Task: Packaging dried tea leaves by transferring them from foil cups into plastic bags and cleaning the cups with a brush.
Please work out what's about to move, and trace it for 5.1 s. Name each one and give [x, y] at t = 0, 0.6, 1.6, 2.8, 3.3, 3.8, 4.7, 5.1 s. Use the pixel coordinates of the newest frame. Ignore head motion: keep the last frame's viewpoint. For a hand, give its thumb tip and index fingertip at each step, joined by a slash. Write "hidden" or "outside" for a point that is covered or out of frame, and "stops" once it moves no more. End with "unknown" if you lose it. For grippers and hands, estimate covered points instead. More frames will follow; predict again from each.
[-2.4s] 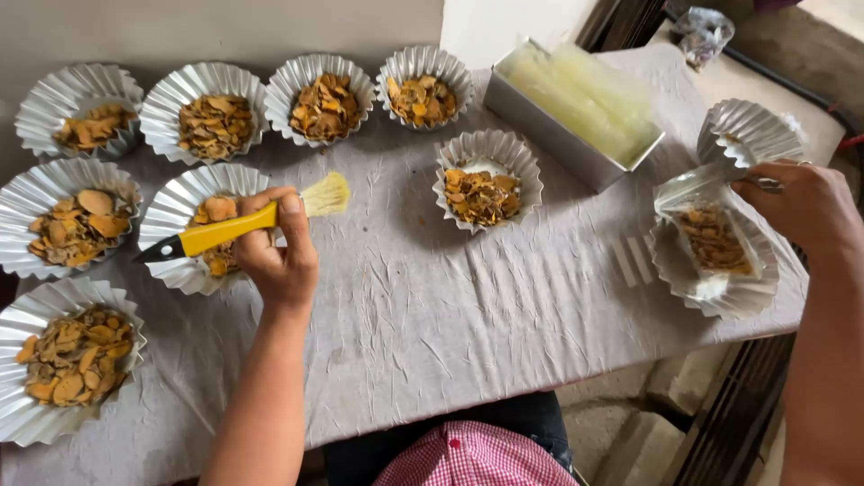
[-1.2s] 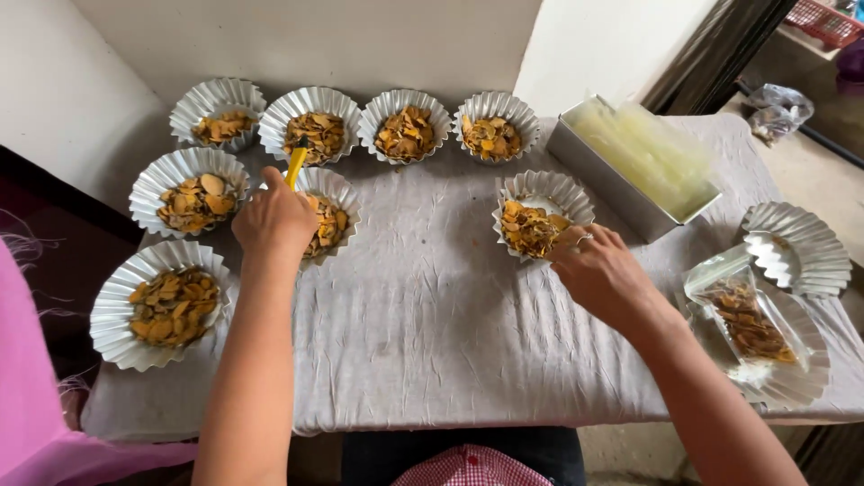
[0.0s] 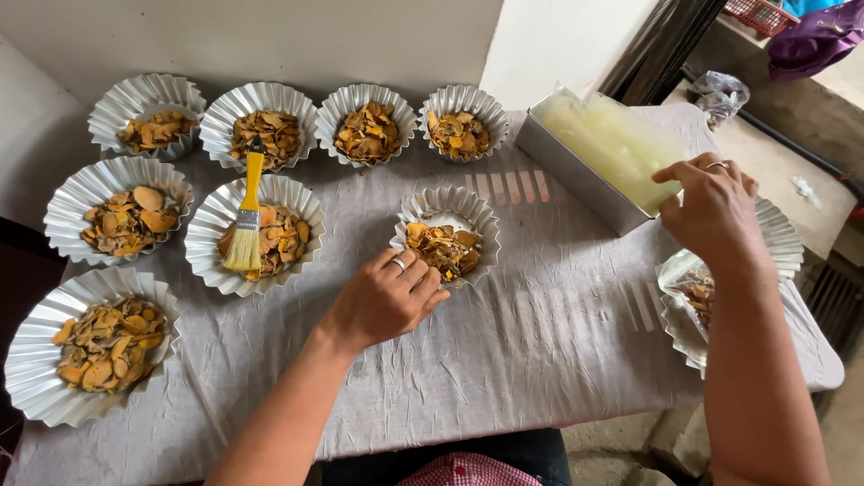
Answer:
fluted foil cup: [447, 236] [424, 226] [438, 259] stops
clear plastic zip bag: hidden [664, 106] [475, 239] [495, 225] [484, 236] [479, 238] [464, 240] [462, 243]
handful of dried slices: hidden hidden hidden hidden hidden [411, 238] [432, 239] [439, 243]
left hand: [446, 290]/[433, 275] [435, 279]/[421, 264] [466, 263]/[459, 224] [432, 281]/[428, 251] [435, 287]/[434, 260] [425, 247]/[428, 230] [421, 242]/[447, 209] [429, 243]/[454, 214]
right hand: [678, 207]/[656, 181] [728, 154]/[727, 157] [458, 267]/[494, 183] [475, 263]/[489, 183] [469, 274]/[476, 195] [470, 270]/[474, 195] [449, 275]/[467, 196] [452, 283]/[466, 202]

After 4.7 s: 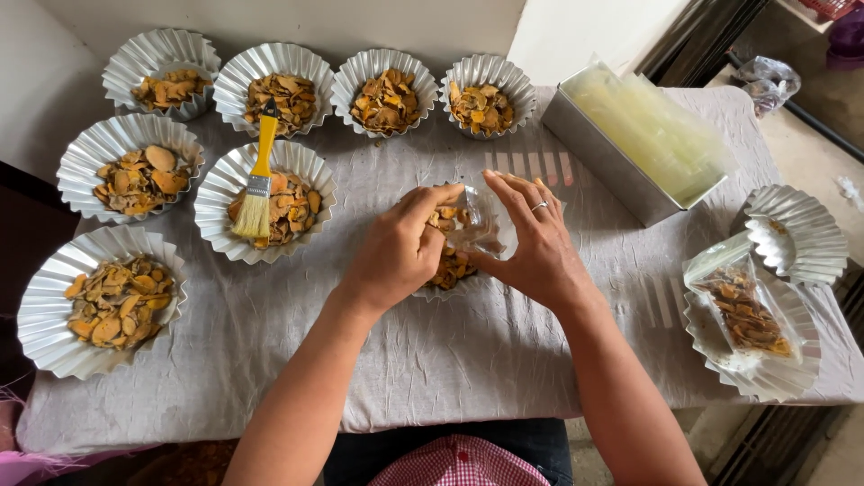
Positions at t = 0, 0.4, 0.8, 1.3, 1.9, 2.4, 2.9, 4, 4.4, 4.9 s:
clear plastic zip bag: [479, 221] [477, 224] [481, 226] [495, 226] [516, 205] [514, 215] [502, 220] [490, 221] stops
handful of dried slices: [445, 217] [453, 223] [463, 227] hidden hidden hidden hidden hidden hidden hidden
handful of dried slices: hidden hidden hidden hidden hidden hidden [449, 233] [450, 216] [466, 215] [470, 220]
left hand: [434, 220]/[464, 187] [443, 222]/[471, 192] [444, 224]/[487, 196] [481, 250]/[468, 226] [455, 227]/[458, 211] [463, 271]/[454, 232] [444, 240]/[450, 230] [471, 221]/[464, 197] [470, 223]/[468, 200] [497, 258]/[479, 238]
right hand: [461, 257]/[486, 174] [464, 265]/[485, 181] [463, 268]/[479, 182] [464, 272]/[494, 171] [486, 243]/[524, 162] [487, 256]/[514, 166] [482, 257]/[499, 172] [471, 259]/[489, 176] [468, 263]/[490, 177] [472, 254]/[492, 180]

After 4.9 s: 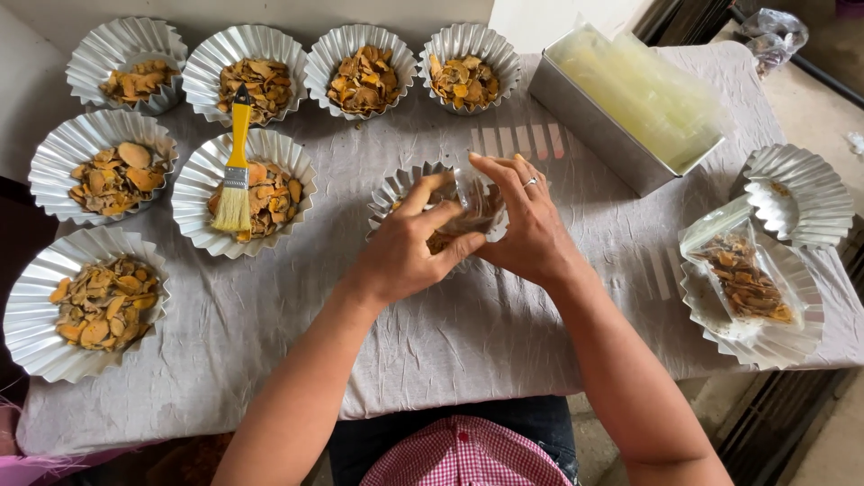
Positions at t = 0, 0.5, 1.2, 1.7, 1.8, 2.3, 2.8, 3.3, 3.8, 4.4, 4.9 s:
clear plastic zip bag: [475, 203] [458, 158] [457, 158] [464, 164] [465, 166] [468, 175] [466, 175] [469, 173] [470, 211] [511, 178] [497, 190]
handful of dried slices: [454, 203] [421, 175] [413, 173] [439, 184] [454, 182] hidden hidden hidden hidden hidden hidden
left hand: [483, 241]/[465, 220] [415, 182]/[423, 164] [414, 182]/[406, 147] [434, 195]/[428, 187] [442, 202]/[440, 190] [451, 212]/[459, 170] [448, 212]/[452, 190] [451, 208]/[459, 164] [483, 267]/[487, 202] [440, 247]/[440, 213] [408, 255]/[412, 237]
right hand: [461, 237]/[475, 159] [526, 161]/[522, 151] [511, 172]/[510, 181] [511, 173]/[511, 181] [511, 173]/[513, 182] [522, 163]/[524, 167] [532, 159]/[526, 167] [525, 164]/[521, 175] [446, 267]/[493, 150] [478, 206]/[525, 126] [461, 233]/[491, 141]

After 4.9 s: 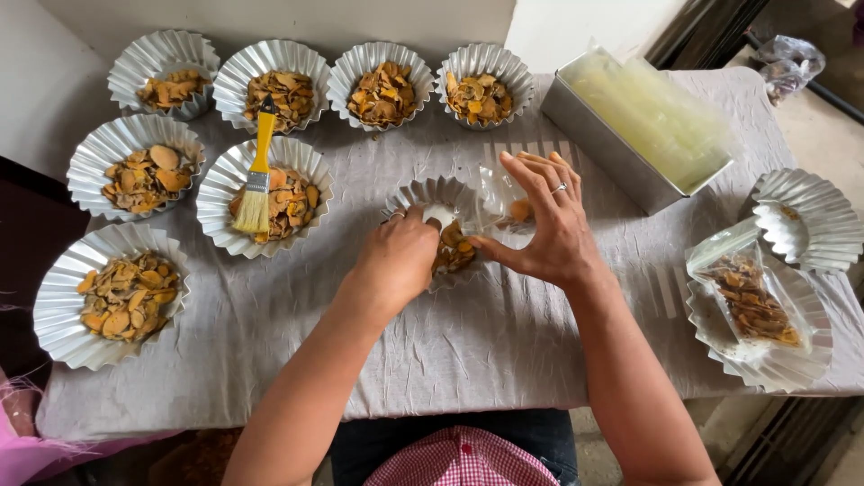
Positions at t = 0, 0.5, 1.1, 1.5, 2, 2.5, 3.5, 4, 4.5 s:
clear plastic zip bag: [506, 201] [496, 208] [490, 210] [482, 207] [483, 208] [486, 208] [512, 192] [512, 187] [506, 197]
handful of dried slices: hidden hidden [439, 233] [434, 197] [431, 201] [442, 200] hidden hidden hidden
left hand: [418, 262]/[422, 244] [421, 255]/[425, 222] [422, 229]/[434, 218] [461, 199]/[452, 163] [461, 201]/[449, 165] [443, 195]/[459, 169] [455, 198]/[463, 177] [460, 251]/[452, 219] [467, 262]/[452, 229]
right hand: [470, 241]/[502, 154] [467, 245]/[493, 158] [470, 246]/[488, 169] [461, 243]/[485, 165] [460, 252]/[483, 167] [458, 253]/[485, 165] [489, 220]/[529, 146] [484, 225]/[524, 143] [473, 236]/[505, 153]

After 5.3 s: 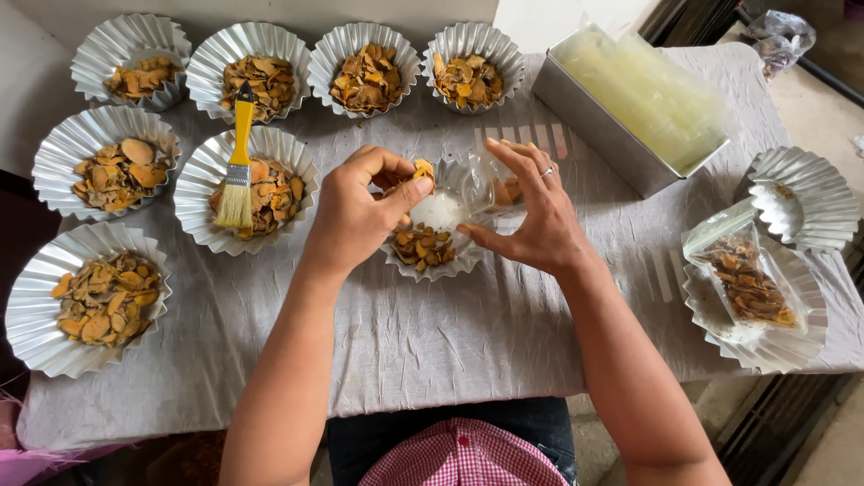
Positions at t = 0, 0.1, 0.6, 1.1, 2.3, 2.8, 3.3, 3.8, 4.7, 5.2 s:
clear plastic zip bag: [493, 186] [485, 187] [482, 192] [480, 193] [506, 177] [500, 181] [497, 184] [479, 194] [488, 185] [511, 165]
handful of dried slices: [409, 175] [422, 183] [450, 197] hidden hidden hidden hidden hidden hidden hidden
left hand: [430, 184]/[414, 180] [438, 196]/[429, 194] [447, 195]/[450, 164] [471, 221]/[490, 194] [429, 238]/[428, 222] [434, 241]/[438, 210] [423, 239]/[436, 219] [447, 194]/[445, 166] [470, 220]/[483, 178] [382, 200]/[393, 183]
right hand: [461, 230]/[488, 143] [460, 230]/[488, 144] [457, 239]/[483, 149] [459, 236]/[483, 151] [480, 208]/[519, 124] [474, 216]/[509, 129] [474, 223]/[500, 134] [467, 236]/[484, 149] [466, 225]/[506, 131] [493, 198]/[534, 117]

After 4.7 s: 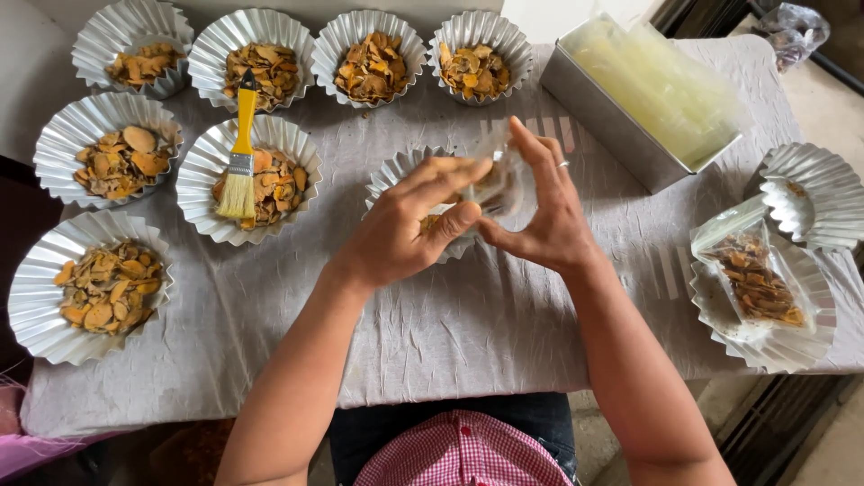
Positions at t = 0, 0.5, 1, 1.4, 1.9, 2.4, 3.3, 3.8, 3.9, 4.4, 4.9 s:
fluted foil cup: [423, 204] [430, 206] [425, 186] [422, 208] [429, 205] stops
clear plastic zip bag: [494, 177] [518, 157] [533, 152] [527, 155] [515, 161] [513, 165] [500, 177] [499, 179] [496, 179] [489, 182] [496, 180]
handful of dried slices: hidden hidden hidden hidden hidden hidden hidden [426, 192] [408, 179] [462, 167] hidden
left hand: [476, 212]/[490, 169] [387, 191]/[397, 174] [414, 213]/[383, 237] [396, 227]/[372, 217] [448, 214]/[445, 191] [456, 210]/[439, 187] [426, 227]/[420, 221] [422, 203]/[420, 206] [427, 179]/[430, 177] [450, 172]/[472, 151] [453, 164]/[465, 136]
right hand: [472, 217]/[514, 122] [499, 190]/[543, 108] [509, 183]/[561, 102] [505, 187]/[553, 105] [495, 194]/[539, 109] [493, 195]/[533, 111] [488, 210]/[512, 132] [488, 211]/[508, 135] [485, 211]/[506, 135] [474, 214]/[495, 136] [479, 209]/[505, 127]

